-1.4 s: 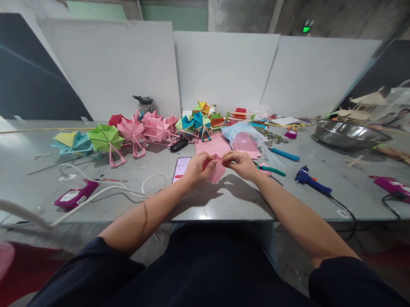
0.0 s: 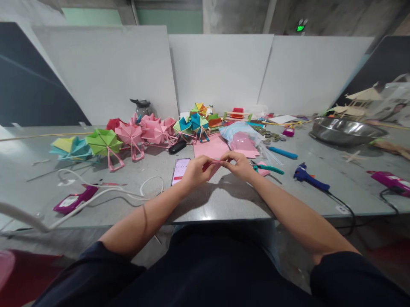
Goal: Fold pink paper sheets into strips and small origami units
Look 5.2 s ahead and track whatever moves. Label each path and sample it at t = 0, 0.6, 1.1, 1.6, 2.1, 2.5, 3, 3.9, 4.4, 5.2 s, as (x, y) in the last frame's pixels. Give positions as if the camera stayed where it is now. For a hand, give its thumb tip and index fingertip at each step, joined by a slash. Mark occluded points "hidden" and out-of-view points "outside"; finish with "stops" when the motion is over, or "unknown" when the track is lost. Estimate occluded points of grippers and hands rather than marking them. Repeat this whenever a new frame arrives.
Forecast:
folded pink paper unit: (215, 164) (215, 167) (217, 169) (220, 173) (228, 175) (217, 157) (217, 160) (214, 163) (215, 160) (214, 164)
left hand: (215, 165)/(216, 165) (217, 168)/(214, 159) (215, 167)/(214, 157) (221, 168)/(217, 159) (220, 172)/(222, 171) (211, 164)/(208, 155) (213, 162)/(214, 164) (212, 159)/(211, 161) (217, 163)/(215, 166) (213, 164)/(212, 154)
right hand: (217, 163)/(219, 164) (217, 164)/(218, 167) (219, 160)/(225, 166) (221, 159)/(229, 163) (217, 168)/(220, 175) (222, 163)/(223, 153) (221, 160)/(227, 151) (219, 160)/(221, 158) (219, 163)/(219, 161) (217, 164)/(219, 163)

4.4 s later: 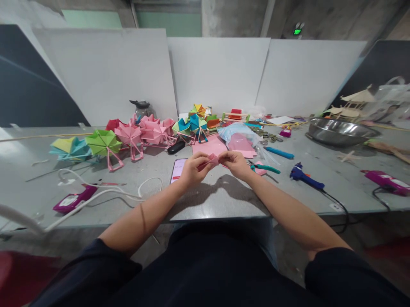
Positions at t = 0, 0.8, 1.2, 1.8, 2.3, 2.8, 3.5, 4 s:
folded pink paper unit: (213, 159) (212, 163) (209, 175) (207, 178) (209, 179) (231, 184) (234, 184) (218, 172)
teal-handled pliers: (260, 168) (260, 168) (260, 168) (260, 168) (260, 168) (259, 169) (264, 170) (271, 172)
left hand: (215, 163)/(213, 166) (211, 164)/(210, 154) (215, 169)/(210, 170) (209, 166)/(208, 171) (212, 164)/(209, 171) (241, 181)/(250, 175) (243, 178)/(252, 173) (219, 177)/(224, 169)
right hand: (217, 162)/(217, 161) (215, 163)/(217, 163) (213, 168)/(219, 174) (210, 170)/(221, 174) (247, 156)/(251, 159) (264, 168)/(262, 170) (259, 176)/(250, 166) unknown

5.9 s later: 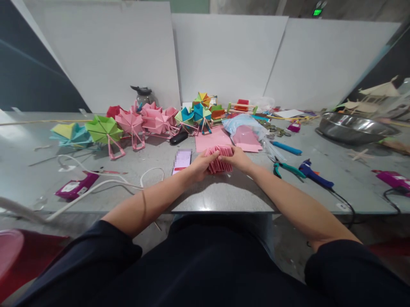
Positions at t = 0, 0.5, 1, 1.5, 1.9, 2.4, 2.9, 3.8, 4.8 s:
stack of folded pink paper units: (219, 159) (219, 160) (218, 161) (214, 158) (212, 153) (208, 147) (203, 147) (194, 141) (189, 138)
left hand: (222, 152)/(224, 152) (221, 154)/(221, 154) (220, 154)/(221, 156) (219, 154)/(217, 152) (225, 157)/(219, 147) (208, 139)/(208, 142) (201, 135)/(203, 137) (189, 129)/(186, 129) (182, 126)/(185, 126)
right hand: (215, 158)/(218, 152) (215, 160)/(217, 152) (213, 161)/(217, 153) (213, 161)/(213, 146) (215, 174)/(208, 148) (214, 159)/(213, 152) (211, 161)/(209, 163) (356, 202)/(356, 202) (197, 221)/(195, 186)

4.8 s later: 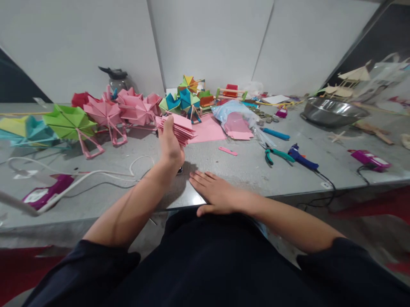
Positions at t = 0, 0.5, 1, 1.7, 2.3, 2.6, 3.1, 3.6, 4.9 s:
stack of folded pink paper units: (178, 129) (195, 136) (213, 153) (219, 163) (222, 163) (221, 168) (221, 172) (234, 159) (247, 148)
teal-handled pliers: (274, 153) (274, 153) (274, 153) (274, 153) (274, 153) (274, 153) (274, 153) (274, 153) (266, 150)
left hand: (169, 114)/(172, 116) (193, 121)/(191, 125) (221, 153)/(213, 141) unknown
right hand: (194, 215)/(189, 179) (282, 193)/(302, 201) (248, 185)/(252, 168) (224, 172)/(221, 163) (221, 175)/(228, 171) (222, 173)/(224, 172) (222, 176)/(218, 164) (234, 168)/(238, 157) (264, 158)/(264, 153)

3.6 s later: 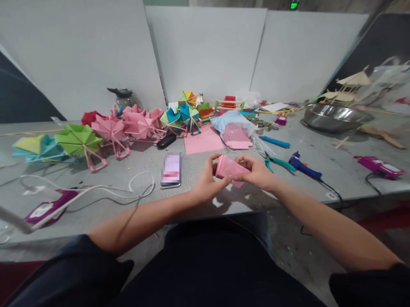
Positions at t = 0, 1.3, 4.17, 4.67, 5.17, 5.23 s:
stack of folded pink paper units: (231, 170) (246, 157) (247, 161) stops
teal-handled pliers: (275, 162) (266, 158) (251, 158) stops
smartphone: (171, 170) (171, 170) (170, 170) (175, 157) (179, 155) (179, 156)
left hand: (234, 178)/(223, 157) (238, 160)/(245, 159) (182, 160)/(173, 155) (179, 140)/(174, 142) (165, 147)/(167, 148) (165, 148)/(168, 149)
right hand: (231, 180)/(235, 168) (264, 166)/(264, 162) unknown

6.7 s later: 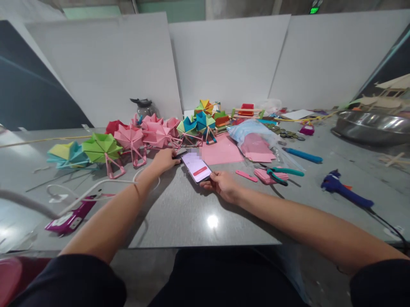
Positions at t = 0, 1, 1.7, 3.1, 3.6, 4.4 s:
smartphone: (196, 167) (173, 172) (175, 171) (175, 171) (175, 171) (173, 174)
black oblong case: (180, 155) (172, 163) (173, 168) stops
left hand: (179, 162)/(176, 159) (165, 168)/(168, 155) (152, 157)/(150, 152) unknown
right hand: (207, 174)/(203, 175) (186, 187)/(180, 179) (185, 190)/(183, 182) (211, 171)/(212, 162) (213, 170)/(215, 161) (183, 173)/(183, 182)

